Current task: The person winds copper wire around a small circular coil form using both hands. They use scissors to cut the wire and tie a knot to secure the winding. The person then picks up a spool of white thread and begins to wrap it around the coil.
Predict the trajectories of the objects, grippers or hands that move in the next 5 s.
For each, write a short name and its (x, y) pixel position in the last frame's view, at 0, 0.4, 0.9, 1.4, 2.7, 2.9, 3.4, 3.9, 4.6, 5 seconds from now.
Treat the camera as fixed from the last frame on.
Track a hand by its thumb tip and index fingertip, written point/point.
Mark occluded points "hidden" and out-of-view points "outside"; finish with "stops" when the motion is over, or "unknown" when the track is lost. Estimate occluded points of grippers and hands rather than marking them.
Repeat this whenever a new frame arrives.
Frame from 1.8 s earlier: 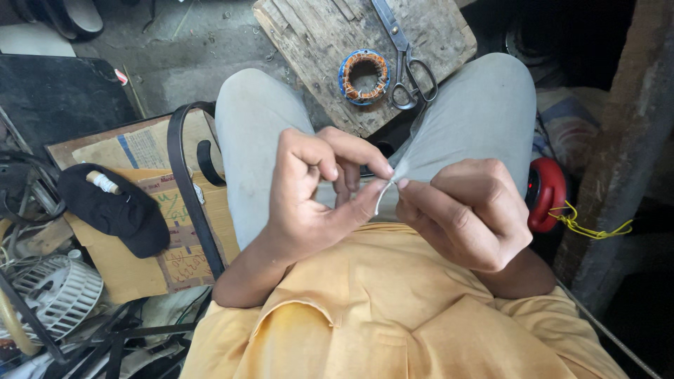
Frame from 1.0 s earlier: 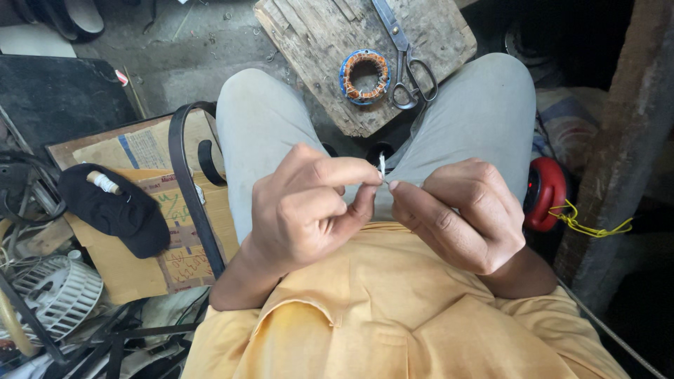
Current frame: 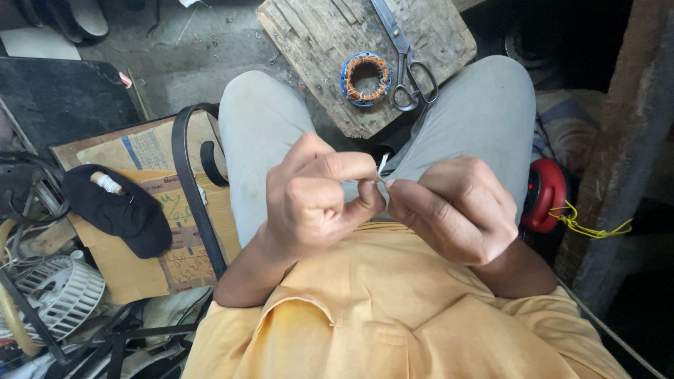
short white wire sleeve: (382, 171) (382, 174) (382, 174) (379, 174) (389, 152) (390, 148) (392, 154) (389, 130) stops
left hand: (375, 180)/(326, 210) (364, 168)/(310, 152) (369, 181)/(323, 225) (371, 179)/(341, 212) (378, 165)/(374, 163) (366, 144)/(357, 144) (389, 155)/(379, 149) (380, 158)/(360, 137) (382, 143)/(351, 121) (383, 148)/(346, 125)
right hand: (390, 186)/(399, 180) (392, 178)/(406, 178) (392, 194)/(397, 187) (391, 192)/(398, 183) (405, 162)/(413, 156) (409, 153)/(416, 148) (409, 155)/(416, 149) (411, 147)/(420, 139) (406, 147)/(421, 142) (399, 152)/(414, 148)

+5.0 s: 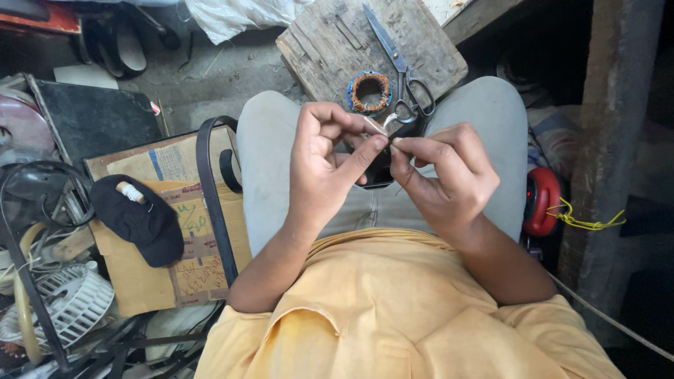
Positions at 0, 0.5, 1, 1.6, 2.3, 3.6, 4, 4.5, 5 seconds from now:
short white wire sleeve: (383, 126) (375, 134) (335, 204) hidden hidden hidden hidden hidden hidden
thin copper wire strand: (392, 139) (404, 131) hidden hidden hidden hidden (369, 112) stops
left hand: (380, 142)/(347, 122) (372, 149)/(332, 140) (323, 200)/(328, 194) (283, 128)/(273, 116) (363, 117)/(360, 109) (364, 107)/(352, 98) (362, 109)/(341, 107) stops
right hand: (394, 146)/(406, 139) (409, 134)/(423, 132) (389, 109)/(393, 106) (376, 117)/(381, 116) (373, 139)/(374, 114) (370, 124)/(371, 115) (372, 118)/(373, 110) stops

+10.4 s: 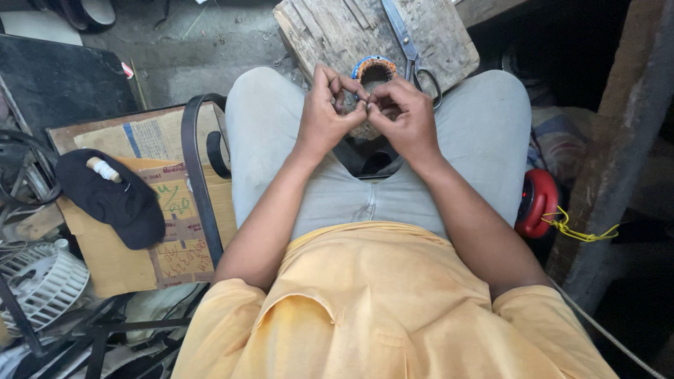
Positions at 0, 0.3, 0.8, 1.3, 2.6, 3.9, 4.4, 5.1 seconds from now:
blue stator with copper windings: (375, 73) (375, 73) (375, 73) (375, 73) (375, 73) (375, 73) (373, 81) (354, 68)
left hand: (364, 102)/(334, 89) (364, 101)/(335, 90) (363, 97)/(338, 84) (363, 102)/(336, 86) (363, 109)/(339, 89) (361, 107)/(337, 88) (376, 110)/(362, 69) (320, 65)/(359, 57)
right hand: (370, 106)/(373, 99) (370, 106)/(372, 99) (371, 101)/(366, 102) (370, 109)/(370, 102) (367, 113)/(366, 111) (368, 107)/(371, 101) (427, 66)/(430, 65) (435, 61)/(436, 57)

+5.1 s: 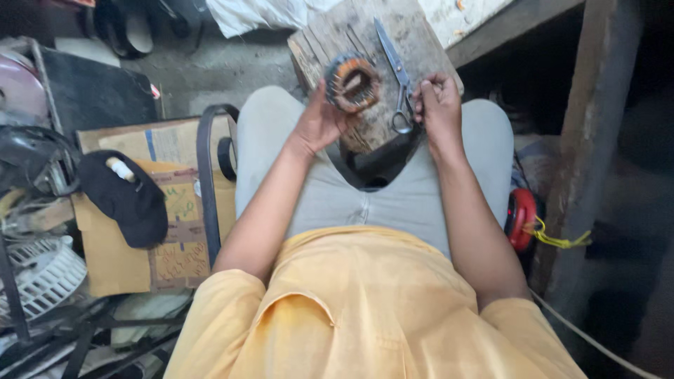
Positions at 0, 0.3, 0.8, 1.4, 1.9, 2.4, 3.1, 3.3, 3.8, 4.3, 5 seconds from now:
blue stator with copper windings: (352, 83) (316, 88) (182, 99) (189, 170) (200, 160) (198, 158) (195, 167) (190, 168) (185, 169) (194, 177) (177, 174)
left hand: (321, 77)/(357, 75) (296, 84)/(319, 73) (213, 108)/(164, 82) (207, 177)/(178, 158) (214, 169)/(183, 148) (217, 169)/(193, 150) (214, 170)/(193, 161) (208, 170)/(193, 167) (203, 174)/(183, 162) (211, 182)/(177, 165) (178, 157)/(127, 125)
right hand: (424, 82)/(425, 79) (417, 88)/(418, 82) (406, 94)/(403, 95) (532, 85)/(530, 82) (520, 73)/(484, 96) (511, 63)/(488, 76) (527, 93)/(534, 99) (527, 95)/(534, 101) (518, 98)/(529, 101) (533, 71)/(546, 75) (473, 93)/(500, 77)

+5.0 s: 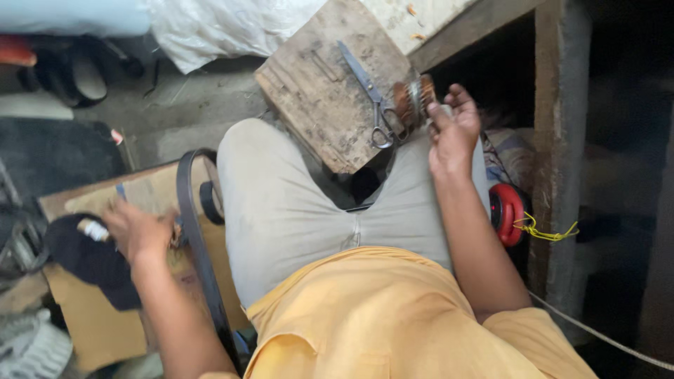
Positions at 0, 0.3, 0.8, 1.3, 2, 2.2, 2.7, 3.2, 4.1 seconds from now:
blue stator with copper windings: (175, 231) (172, 247) stops
grey metal stator with copper windings: (415, 102) (363, 131) (342, 135) (340, 137) (340, 136) (342, 138) (343, 145) (338, 133) (340, 120)
left hand: (171, 212)/(116, 195) (311, 175)/(278, 132) (333, 143)/(326, 113) (336, 143)/(329, 117) (350, 152)/(321, 122) (354, 159)/(324, 124) (349, 158)/(335, 132) (349, 135)/(331, 115) (358, 132)/(335, 94)
right hand: (432, 109)/(452, 90) (388, 140)/(401, 120) (360, 155)/(364, 118) (355, 141)/(351, 132) (369, 125)/(356, 124) (369, 125)/(356, 122) (364, 130)/(349, 134) (374, 131)/(376, 116) (370, 135)/(391, 99)

